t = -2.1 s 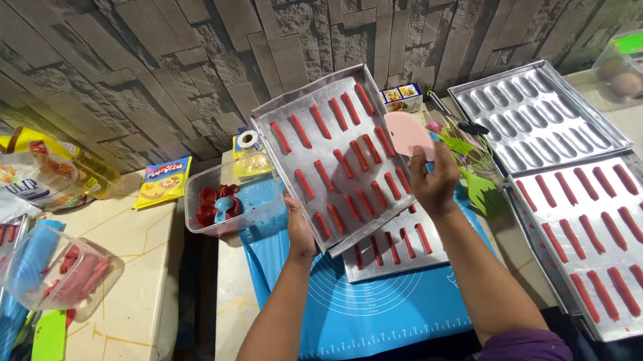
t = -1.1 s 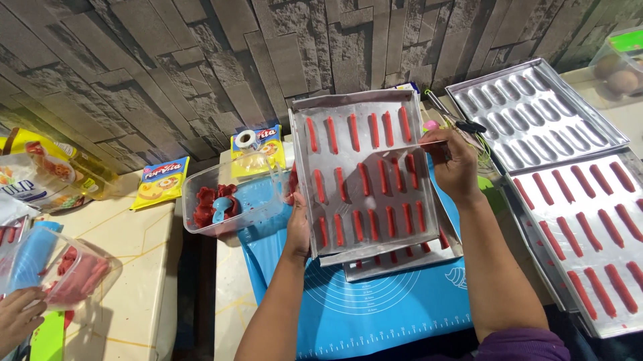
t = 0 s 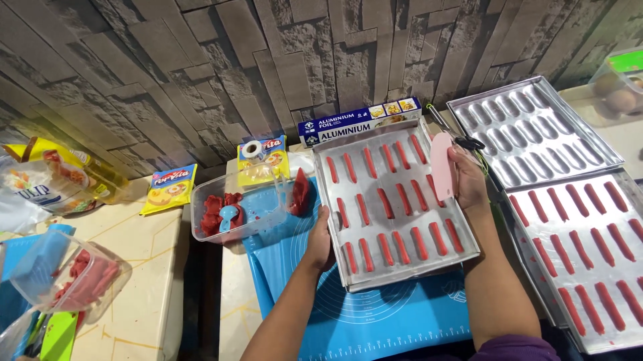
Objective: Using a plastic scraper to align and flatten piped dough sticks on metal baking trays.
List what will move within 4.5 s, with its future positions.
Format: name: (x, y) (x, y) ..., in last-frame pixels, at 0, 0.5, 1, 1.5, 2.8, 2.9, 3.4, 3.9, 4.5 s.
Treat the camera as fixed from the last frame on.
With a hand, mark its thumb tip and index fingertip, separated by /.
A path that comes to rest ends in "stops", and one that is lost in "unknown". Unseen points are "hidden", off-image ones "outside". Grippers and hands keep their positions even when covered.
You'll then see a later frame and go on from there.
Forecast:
pink plastic dough scraper: (442, 166) (443, 163) (433, 188) (436, 189) (436, 178) (434, 168) (419, 161) (405, 153) (362, 200)
metal baking tray with red dough sticks: (393, 202) (392, 198) (390, 223) (393, 223) (389, 216) stops
left hand: (330, 201)/(336, 196) (331, 159)/(347, 172) (324, 186)/(319, 182) (326, 200)/(312, 180) (320, 204)/(312, 194) (322, 203)/(310, 192) (321, 202)/(305, 185) stops
right hand: (452, 151)/(442, 144) (450, 146)/(438, 145) (443, 167)/(440, 172) (442, 168)/(436, 174) (445, 158)/(443, 164) (446, 147)/(443, 155) (427, 162)/(431, 151) (401, 173)/(413, 147) (382, 191)/(368, 185)

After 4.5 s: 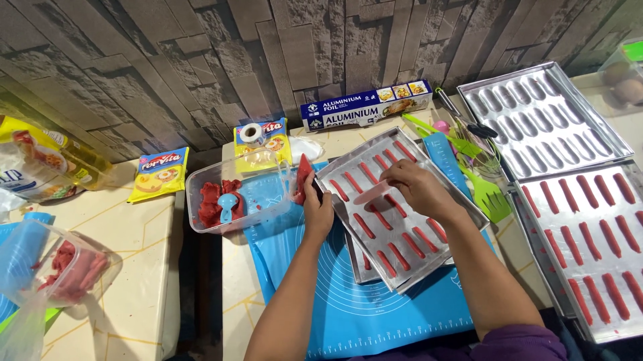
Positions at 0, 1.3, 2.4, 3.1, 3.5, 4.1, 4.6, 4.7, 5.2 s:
pink plastic dough scraper: (374, 193) (366, 184) (383, 174) (398, 166) (395, 165) (399, 161) (384, 147) (383, 148) (380, 154)
right hand: (396, 183)/(381, 176) (389, 176)/(378, 173) (408, 169)/(394, 161) (420, 156)/(408, 150) (413, 153)/(405, 150) (416, 151)/(408, 145) (407, 141)/(393, 134) (411, 141)/(395, 136) (412, 145)/(395, 140)

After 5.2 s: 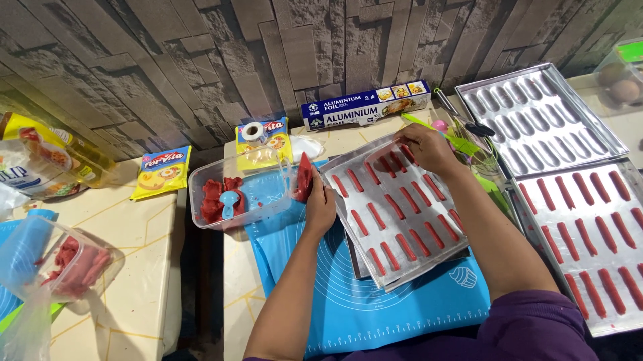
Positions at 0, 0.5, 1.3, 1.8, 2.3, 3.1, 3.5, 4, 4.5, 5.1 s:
pink plastic dough scraper: (380, 151) (367, 159) (350, 165) (344, 167) (336, 169) (336, 174) (346, 166) (340, 175) (348, 168) (397, 148)
left hand: (328, 190)/(313, 166) (328, 190)/(312, 166) (327, 190)/(311, 166) (324, 188)/(312, 165) (322, 189)/(313, 166) (319, 191)/(314, 166) (323, 190)/(317, 164) (322, 188)/(317, 163) (324, 188)/(321, 164) (332, 194)/(335, 176)
right hand: (411, 143)/(394, 138) (392, 148)/(379, 145) (377, 157)/(363, 155) (362, 160)/(352, 155) (358, 160)/(345, 158) (360, 158)/(343, 163) (351, 173)/(360, 168) (345, 183)/(351, 173) (355, 177)/(362, 166) (407, 159)/(412, 154)

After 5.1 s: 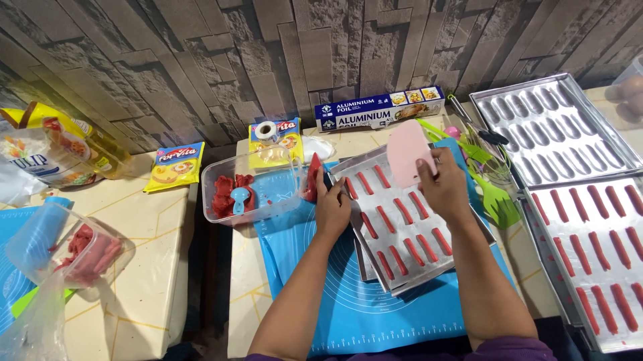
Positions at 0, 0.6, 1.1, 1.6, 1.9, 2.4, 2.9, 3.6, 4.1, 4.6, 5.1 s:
pink plastic dough scraper: (409, 152) (433, 148) (428, 151) (416, 155) (396, 164) (390, 174) (415, 173) (467, 154) (468, 154) (479, 150) (472, 147)
left hand: (342, 195)/(345, 177) (354, 193)/(351, 177) (356, 194)/(348, 174) (350, 191)/(345, 171) (353, 195)/(347, 176) (331, 191)/(334, 173) (336, 190)/(334, 172) (341, 196)/(328, 174) (339, 201)/(322, 175) stops
right hand: (419, 163)/(424, 159) (447, 156)/(449, 153) (441, 158)/(444, 155) (427, 166)/(431, 160) (405, 181)/(411, 172) (404, 181)/(404, 176) (434, 161)/(435, 165) (507, 143)/(494, 151) (508, 146)/(495, 151) (512, 148)/(506, 143) (485, 160)/(480, 145)

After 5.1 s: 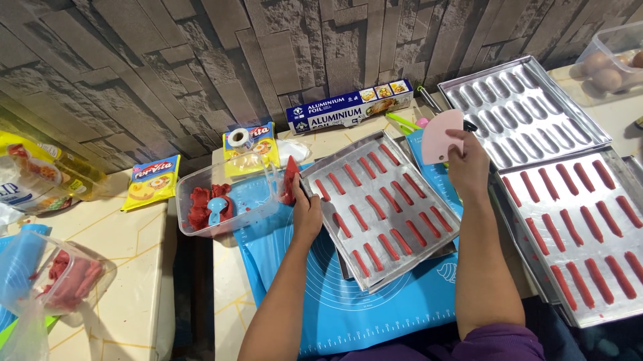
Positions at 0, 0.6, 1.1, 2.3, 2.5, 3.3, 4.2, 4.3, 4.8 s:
pink plastic dough scraper: (442, 137) (429, 152) (433, 153) stops
metal baking tray with red dough sticks: (573, 233) (573, 233) (573, 233) (583, 217) (585, 214) (378, 205) stops
left hand: (316, 199)/(296, 175) (313, 198)/(297, 174) (312, 194)/(297, 174) (316, 197)/(298, 173) (315, 195)/(294, 171) (310, 185)/(309, 183) (317, 190)/(308, 182) (317, 190)/(308, 182) (322, 188)/(310, 177)
right hand: (455, 149)/(449, 135) (443, 161)/(441, 151) (615, 243)/(626, 232) unknown

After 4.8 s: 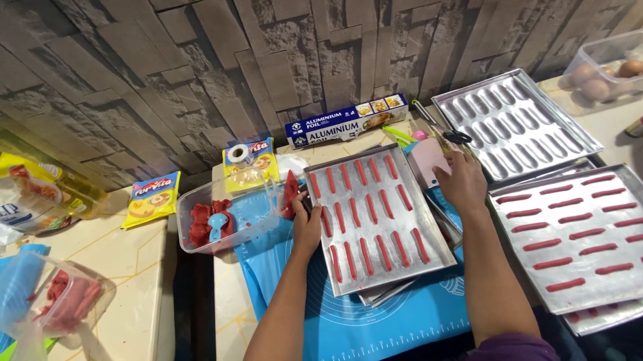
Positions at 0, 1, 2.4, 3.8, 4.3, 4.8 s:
pink plastic dough scraper: (430, 160) (405, 207) (385, 214) (383, 192) (371, 193) (370, 197)
right hand: (435, 171)/(448, 157) (416, 186)/(413, 173) (388, 214)/(387, 206) (402, 183)/(389, 183) (401, 188)/(383, 188) (401, 195)/(379, 193)

